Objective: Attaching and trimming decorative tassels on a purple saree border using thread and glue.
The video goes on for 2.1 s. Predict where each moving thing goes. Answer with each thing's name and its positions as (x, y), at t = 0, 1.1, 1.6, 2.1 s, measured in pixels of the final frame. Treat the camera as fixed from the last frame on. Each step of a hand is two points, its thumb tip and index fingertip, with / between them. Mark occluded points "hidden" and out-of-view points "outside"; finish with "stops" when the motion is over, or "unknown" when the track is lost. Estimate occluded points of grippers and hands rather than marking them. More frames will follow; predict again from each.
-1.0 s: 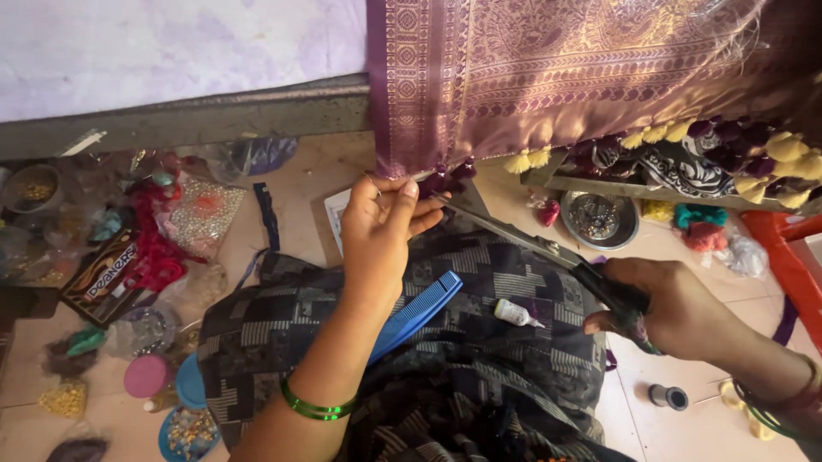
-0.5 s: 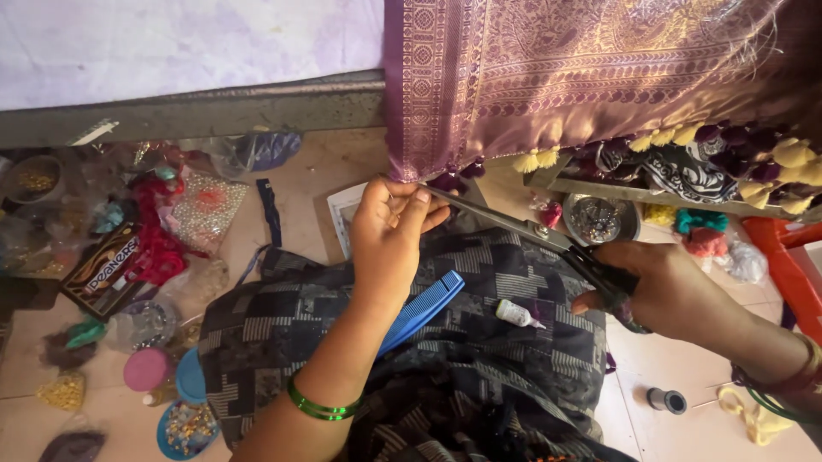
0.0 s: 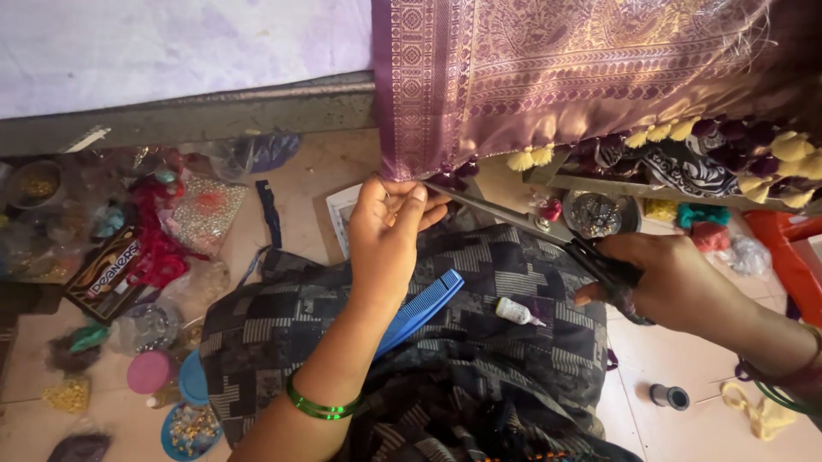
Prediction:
large black-handled scissors: (563, 241) (602, 235) (592, 212) (550, 187)
purple thread tassel: (443, 181) hidden (452, 196) (448, 203)
left hand: (420, 189)/(418, 189) (450, 162)/(455, 143) (454, 177)/(467, 174) (449, 183)/(463, 184)
right hand: (578, 302)/(594, 259) (620, 303)/(640, 248) (607, 277)/(625, 220) (594, 249)/(598, 203)

